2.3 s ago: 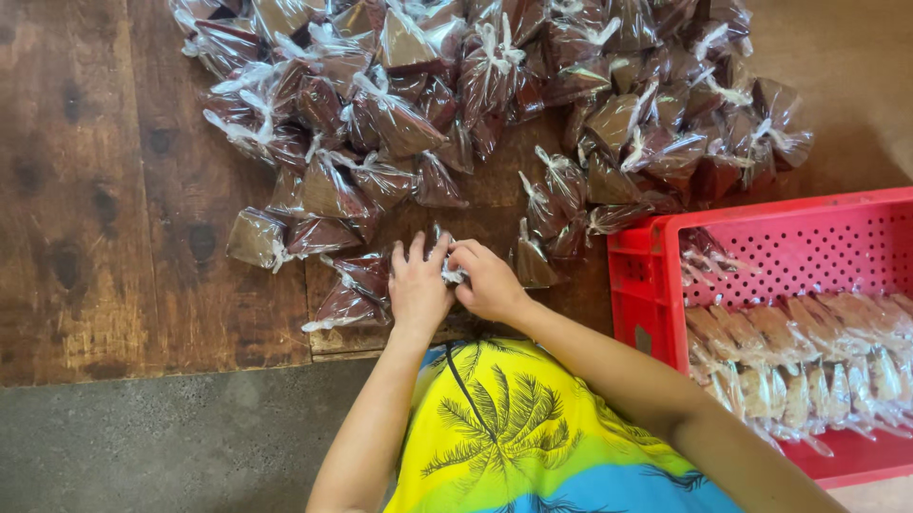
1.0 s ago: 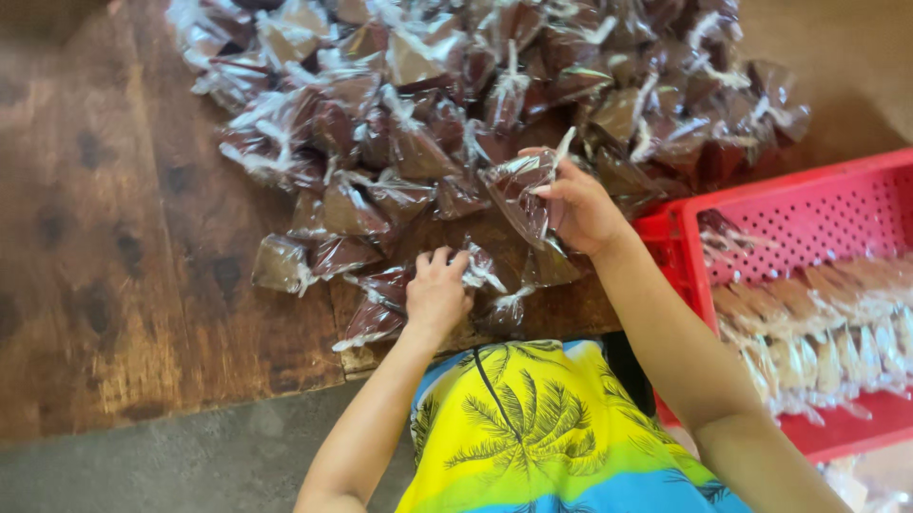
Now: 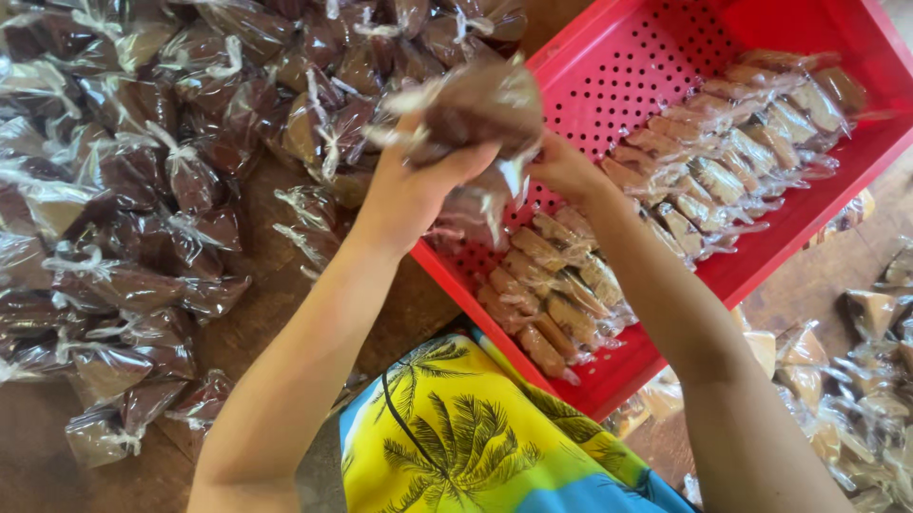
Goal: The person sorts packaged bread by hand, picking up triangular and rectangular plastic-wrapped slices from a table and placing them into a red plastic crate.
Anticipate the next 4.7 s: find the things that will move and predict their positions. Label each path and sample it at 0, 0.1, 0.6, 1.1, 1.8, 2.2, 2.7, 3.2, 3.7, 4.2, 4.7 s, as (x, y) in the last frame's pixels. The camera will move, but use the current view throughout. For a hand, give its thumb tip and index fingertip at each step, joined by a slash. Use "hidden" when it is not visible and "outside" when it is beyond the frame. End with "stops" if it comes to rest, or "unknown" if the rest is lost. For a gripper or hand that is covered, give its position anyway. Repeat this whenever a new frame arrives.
bunch of wrapped dark brown bread slices: (474, 214) (484, 201) (496, 250) (507, 297) stops
bunch of wrapped dark brown bread slices: (478, 114) (539, 68) (585, 82) (568, 96) (539, 251) stops
wrapped brown triangular bread slice: (503, 45) (503, 45) (503, 45) (503, 45) (503, 45) (503, 45) (465, 32) (413, 221) stops
bunch of wrapped brown bread triangles: hidden hidden hidden hidden hidden hidden hidden hidden (285, 346) (288, 353) (316, 326)
wrapped brown triangular bread slice: hidden hidden hidden hidden hidden hidden hidden (347, 237) (350, 257) (288, 308) hidden
left hand: (484, 164)/(476, 107) (546, 108)/(532, 53) (583, 102)/(576, 69) (546, 141)/(545, 93) (450, 195)/(443, 145) (381, 219)/(348, 187) (428, 338)/(397, 288) (358, 317)/(334, 295) (273, 359)/(261, 350) (310, 373)/(278, 346) (333, 359)/(271, 318)
right hand: (514, 175)/(507, 135) (505, 157)/(497, 125) (543, 180)/(534, 166) (588, 114)/(577, 77) (654, 65)/(654, 4) (474, 72)/(460, 28) (481, 40)/(482, 2) (365, 250)/(335, 241) (352, 238)/(332, 214) (318, 294)/(286, 284) (336, 303)/(295, 272)

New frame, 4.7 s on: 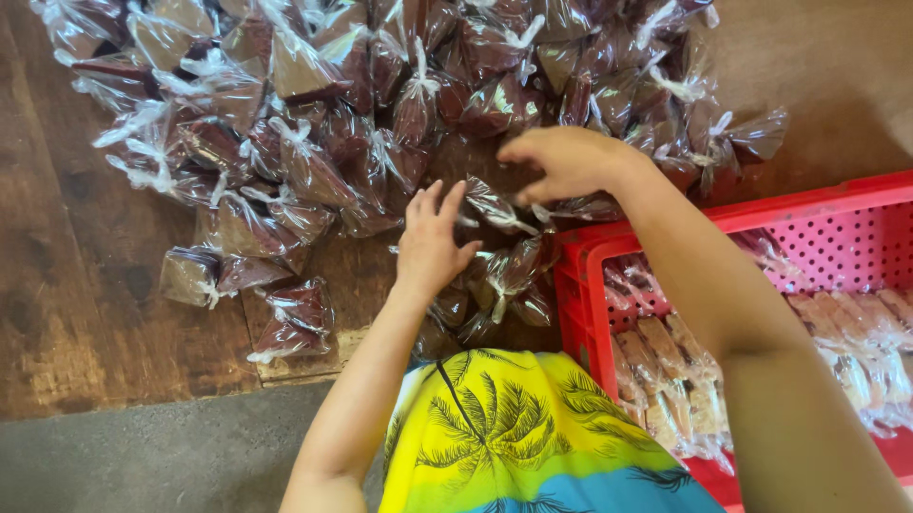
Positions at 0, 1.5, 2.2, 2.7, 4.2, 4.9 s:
bunch of wrapped brown bread triangles: (485, 208) (468, 219) (470, 210) (484, 198) (480, 200) (469, 206)
bunch of wrapped brown bread triangles: hidden (530, 108) (530, 108) hidden (538, 121) (508, 171)
left hand: (475, 244)/(460, 179) (476, 239)/(469, 185) (482, 235)/(472, 189) (474, 230)/(461, 195) (468, 236)/(456, 197) (465, 232)/(464, 194)
right hand: (519, 197)/(497, 153) (484, 198)/(481, 171) (468, 155)/(462, 141) (477, 120)/(489, 115) (560, 100)/(569, 89) (525, 190)/(503, 154)

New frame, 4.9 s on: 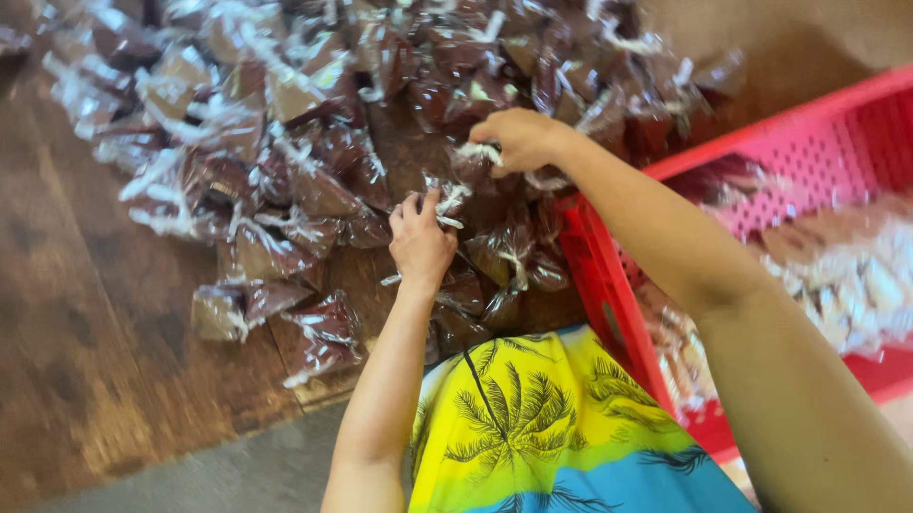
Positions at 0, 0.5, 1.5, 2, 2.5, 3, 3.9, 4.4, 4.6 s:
bunch of wrapped brown bread triangles: (445, 202) (447, 189) (647, 213) (639, 211) (644, 220) (673, 220) (657, 313) hidden hidden
bunch of wrapped brown bread triangles: (478, 164) (631, 313) (683, 218) (680, 220) (682, 227) (698, 227) (693, 318) hidden hidden
bunch of wrapped dark bread triangles: hidden hidden hidden hidden hidden hidden (484, 189) (440, 273) (442, 264)
left hand: (446, 229)/(439, 192) (462, 194)/(450, 173) (668, 244)/(658, 206) (652, 241)/(649, 218) (652, 250)/(642, 216) (676, 255)/(666, 211) (487, 218)/(480, 178) (448, 267)/(439, 253) (463, 240)/(482, 206)
right hand: (496, 179)/(471, 148) (661, 341)/(639, 289) (716, 235)/(699, 191) (696, 241)/(686, 200) (692, 248)/(685, 208) (702, 251)/(695, 208) (544, 157)/(541, 133) (506, 165)/(486, 147) (520, 190)/(490, 170)

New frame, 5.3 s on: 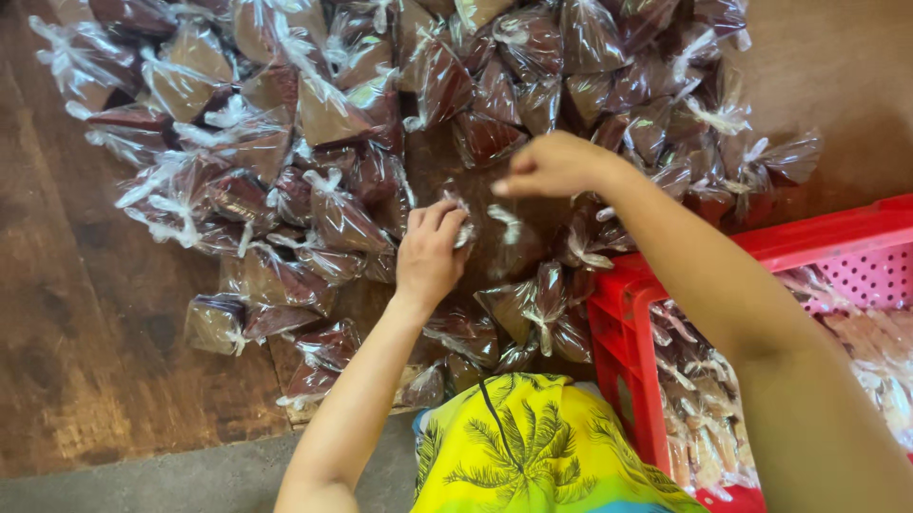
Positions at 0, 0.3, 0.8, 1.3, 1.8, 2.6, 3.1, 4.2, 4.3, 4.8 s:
bunch of wrapped dark bread triangles: (456, 221) (485, 252) (500, 232) (499, 230) (474, 218) (475, 212) (477, 175) (797, 201) (796, 196) (791, 196)
wrapped dark brown triangular bread slice: (485, 140) (464, 136) (449, 142) hidden hidden hidden hidden hidden hidden hidden
bunch of wrapped dark bread triangles: hidden hidden hidden hidden (509, 103) (489, 103) (707, 332) (841, 207) stops
left hand: (458, 245)/(460, 211) (473, 266)/(479, 233) (505, 233)/(494, 192) (501, 234)/(501, 202) (487, 246)/(465, 198) (479, 227)/(480, 185) (474, 188)/(466, 157) (808, 233)/(808, 189) (803, 234)/(807, 187) (779, 237)/(800, 183)
right hand: (505, 201)/(516, 185) (462, 171)/(469, 129) (504, 194)/(486, 177) (421, 149)/(427, 109) (485, 222)/(497, 195) (512, 123)/(508, 93) (733, 355)/(717, 330) (813, 227)/(825, 183) (807, 228)/(816, 182) (804, 234)/(809, 195)

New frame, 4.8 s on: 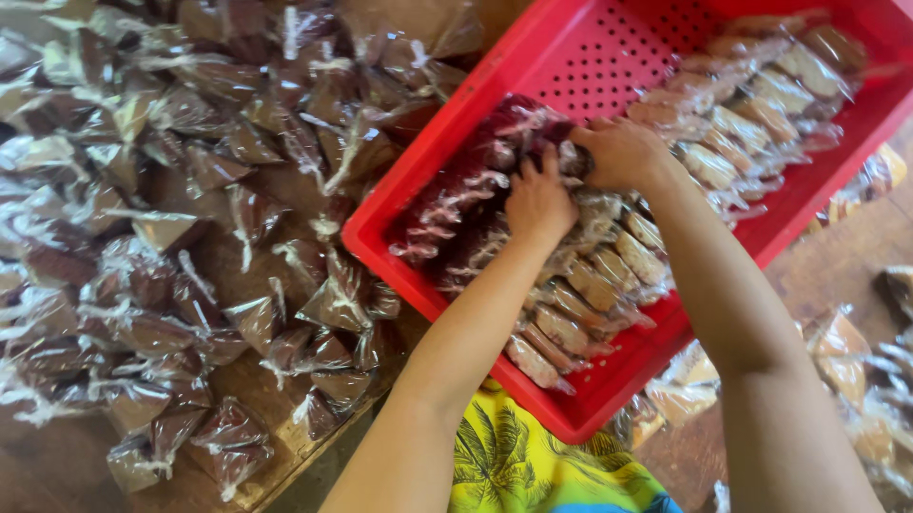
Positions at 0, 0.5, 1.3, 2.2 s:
bunch of wrapped dark bread triangles: (539, 164) (472, 236) hidden hidden
bunch of wrapped dark bread triangles: (571, 157) (508, 211) stops
wrapped brown triangular bread slice: hidden hidden (204, 197) (264, 400)
wrapped brown triangular bread slice: hidden hidden (258, 129) (205, 355)
left hand: (565, 199)/(546, 143) (431, 266)/(413, 206) (220, 204)/(164, 185) (271, 407)/(234, 388)
right hand: (586, 182)/(570, 141) (570, 130)/(565, 46) (268, 153)/(253, 87) (218, 366)/(202, 328)

